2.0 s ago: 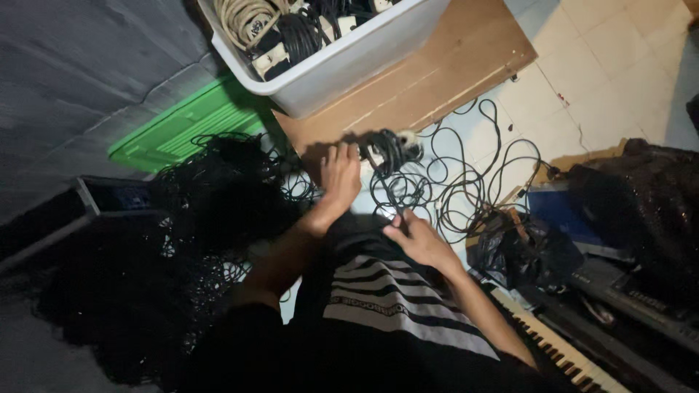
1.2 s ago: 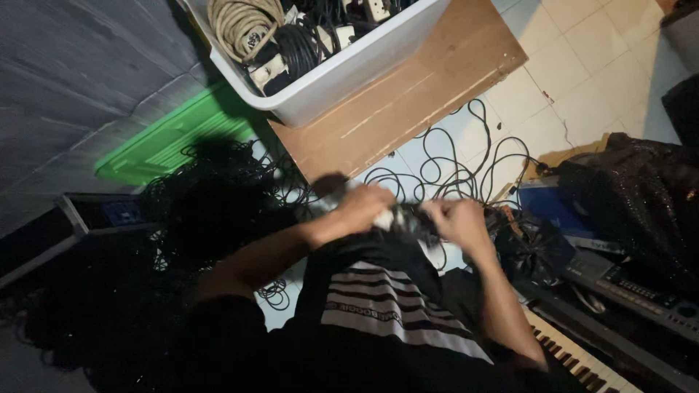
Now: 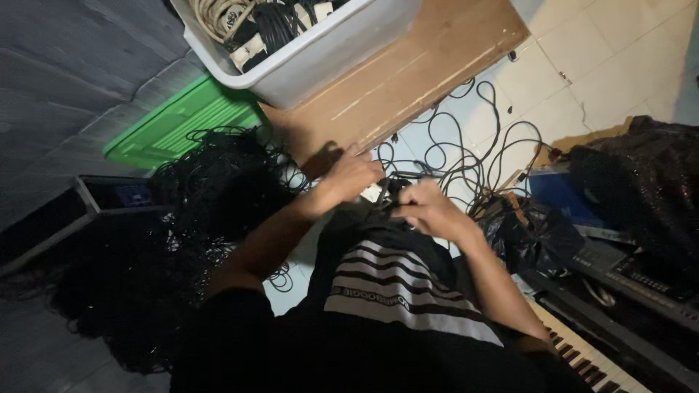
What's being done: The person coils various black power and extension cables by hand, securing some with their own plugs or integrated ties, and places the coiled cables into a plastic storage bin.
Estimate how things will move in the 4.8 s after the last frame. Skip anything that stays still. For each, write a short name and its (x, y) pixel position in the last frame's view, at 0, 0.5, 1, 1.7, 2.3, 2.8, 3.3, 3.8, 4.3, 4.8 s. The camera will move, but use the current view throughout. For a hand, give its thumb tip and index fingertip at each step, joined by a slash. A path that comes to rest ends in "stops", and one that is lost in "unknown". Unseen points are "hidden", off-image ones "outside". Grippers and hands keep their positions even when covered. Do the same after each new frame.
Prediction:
white power strip with long black cord: (389, 196) (379, 206) (389, 209) (389, 192) (392, 190) (393, 188) (338, 92) (329, 120) (336, 119) (332, 124)
left hand: (364, 183)/(374, 180) (343, 204)/(353, 196) (369, 231)/(370, 218) (362, 182)/(369, 173) (359, 207)/(384, 177) (373, 210)/(392, 175) (325, 115)/(346, 91) (337, 165)/(345, 136) (393, 162)/(405, 140) (387, 157)/(387, 157)
right hand: (408, 221)/(398, 213) (403, 229)/(414, 215) (418, 224)/(406, 216) (445, 191)/(449, 187) (463, 166)/(482, 171) (463, 162)/(477, 158) (434, 136)/(445, 131) (379, 147)/(383, 128) (388, 157)/(404, 146) (415, 190)/(427, 185)

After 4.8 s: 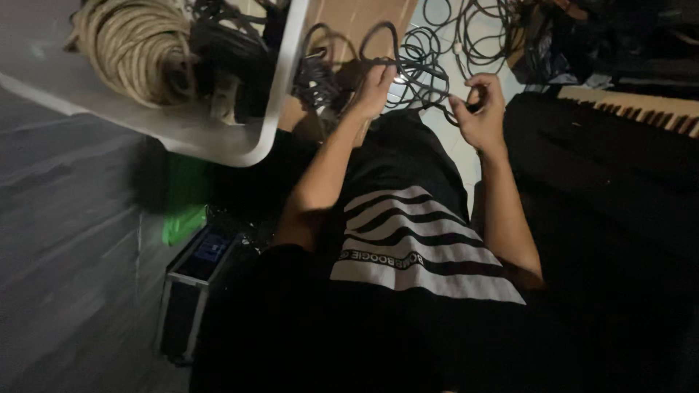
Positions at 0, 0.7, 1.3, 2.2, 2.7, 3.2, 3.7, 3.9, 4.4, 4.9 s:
white power strip with long black cord: (316, 85) (300, 102) (296, 112) (301, 117) (290, 81) (296, 79) (296, 65) (346, 69) (401, 77) (414, 149)
left hand: (394, 69)/(394, 67) (362, 59)/(365, 49) (417, 87)/(419, 78) (411, 74)/(408, 60) (319, 109)/(280, 99) (320, 104)/(279, 102) (319, 93)/(289, 90) (330, 90)/(324, 74) (363, 102)/(353, 74) (375, 141)/(380, 131)
right hand: (449, 99)/(461, 86) (452, 120)/(451, 132) (421, 106)/(419, 101) (413, 89)/(421, 54) (439, 73)/(438, 54) (345, 85)/(337, 68) (386, 121)/(397, 121) (393, 106)/(409, 102) (377, 107)/(380, 137) (413, 90)/(432, 100)

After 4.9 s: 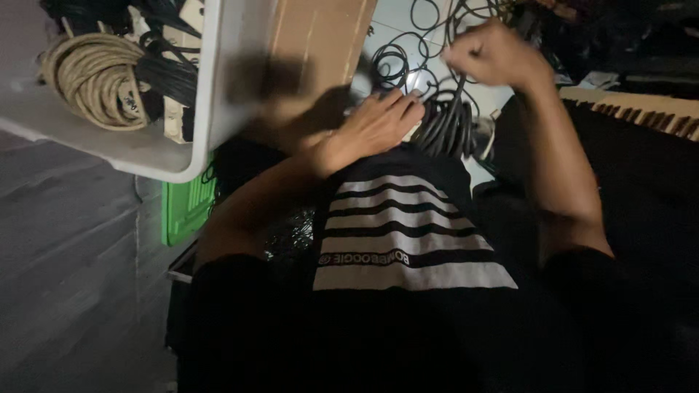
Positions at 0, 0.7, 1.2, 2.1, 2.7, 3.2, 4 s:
white power strip with long black cord: (442, 126) (412, 66) (384, 82) (380, 61) (400, 43) (459, 129) (370, 24)
left hand: (402, 117)/(407, 105) (386, 115)/(380, 79) (381, 126)/(375, 105) (382, 106)/(348, 72) (359, 54)/(361, 41) (409, 104)/(425, 81) (326, 38)/(327, 18)
right hand: (444, 62)/(462, 75) (415, 122)/(411, 118) (405, 141)/(401, 124) (405, 126)/(403, 115) (455, 129)/(457, 115) (460, 59)/(441, 52) (410, 130)/(424, 131)

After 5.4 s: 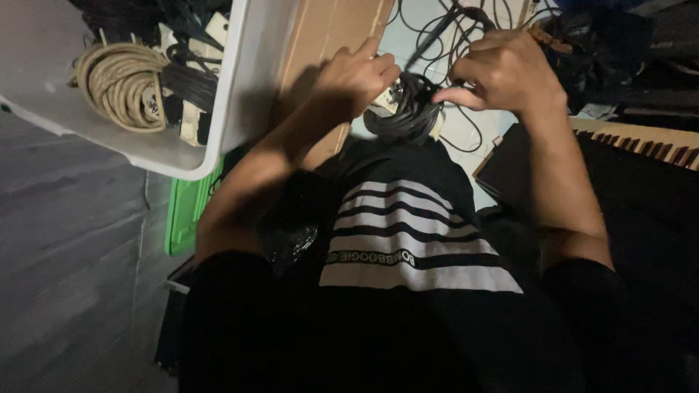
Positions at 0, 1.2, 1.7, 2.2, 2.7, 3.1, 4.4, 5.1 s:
white power strip with long black cord: (406, 107) (466, 59) (420, 36) (351, 55) (348, 48) (349, 10) (328, 20) (331, 27)
left hand: (382, 84)/(391, 76) (427, 80)/(411, 41) (401, 63)/(371, 31) (353, 85)/(326, 77) (364, 77)/(335, 75) (360, 44)/(327, 24) (384, 41)/(382, 43) (379, 32)/(386, 24)
right hand: (438, 102)/(469, 80) (417, 118)/(413, 127) (416, 92)/(414, 87) (398, 96)/(398, 97) (386, 100)/(391, 90) (387, 49)/(388, 40) (413, 64)/(407, 64) (460, 128)/(456, 130)

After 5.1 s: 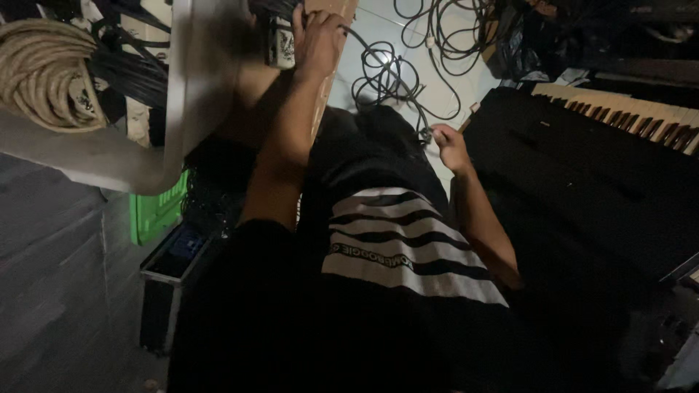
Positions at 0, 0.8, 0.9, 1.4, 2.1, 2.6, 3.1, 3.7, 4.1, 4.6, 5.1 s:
white power strip with long black cord: (283, 24) (305, 32) (304, 31) (300, 27) (303, 28) (298, 25) (298, 21) (297, 19) (294, 15) (279, 7) (287, 9)
left hand: (338, 30)/(345, 21) (399, 87)/(406, 72) (405, 81)/(406, 66) (390, 60)/(372, 50) (382, 55)/(394, 71) (388, 71)/(360, 67) (387, 66)/(387, 78) (391, 76)/(385, 70) (379, 77)/(370, 63) (310, 76)/(308, 66) (338, 67)/(336, 66)
right hand: (432, 128)/(429, 129) (403, 83)/(394, 87) (401, 81)/(391, 85) (390, 121)/(392, 91) (395, 101)/(392, 114) (415, 96)/(404, 107) (403, 82)/(397, 80) (409, 82)/(403, 95) (394, 77)/(395, 84) (465, 50)/(461, 59) (378, 78)/(372, 32)

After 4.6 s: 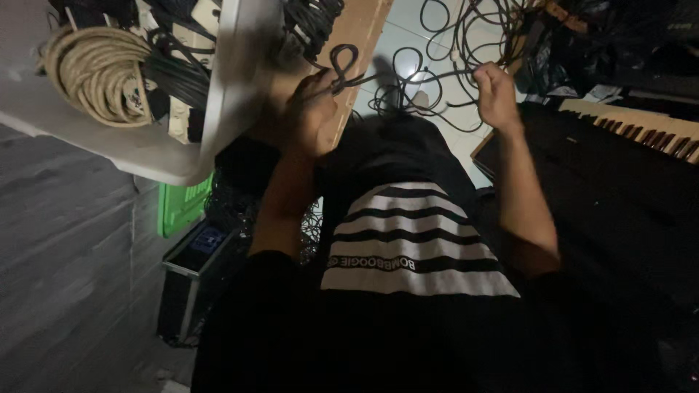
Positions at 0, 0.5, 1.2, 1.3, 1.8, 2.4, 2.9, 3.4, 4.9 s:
white power strip with long black cord: (310, 22) (317, 24) (311, 24) (310, 25) (318, 16) outside (320, 13) (327, 44) (472, 116)
left hand: (333, 88)/(332, 78) (361, 81)/(359, 80) (336, 64)/(339, 59) (340, 66)/(341, 63) (357, 83)/(346, 68) (315, 32)/(290, 25) (330, 49)/(311, 31) (340, 83)/(311, 57) (394, 110)/(402, 88)
right hand: (486, 72)/(481, 81) (399, 94)/(396, 50) (466, 94)/(472, 102) (464, 95)/(469, 105) (349, 85)/(347, 62) (357, 70)/(359, 65) (394, 101)/(380, 84) (393, 111)/(396, 108) (411, 104)/(409, 127)

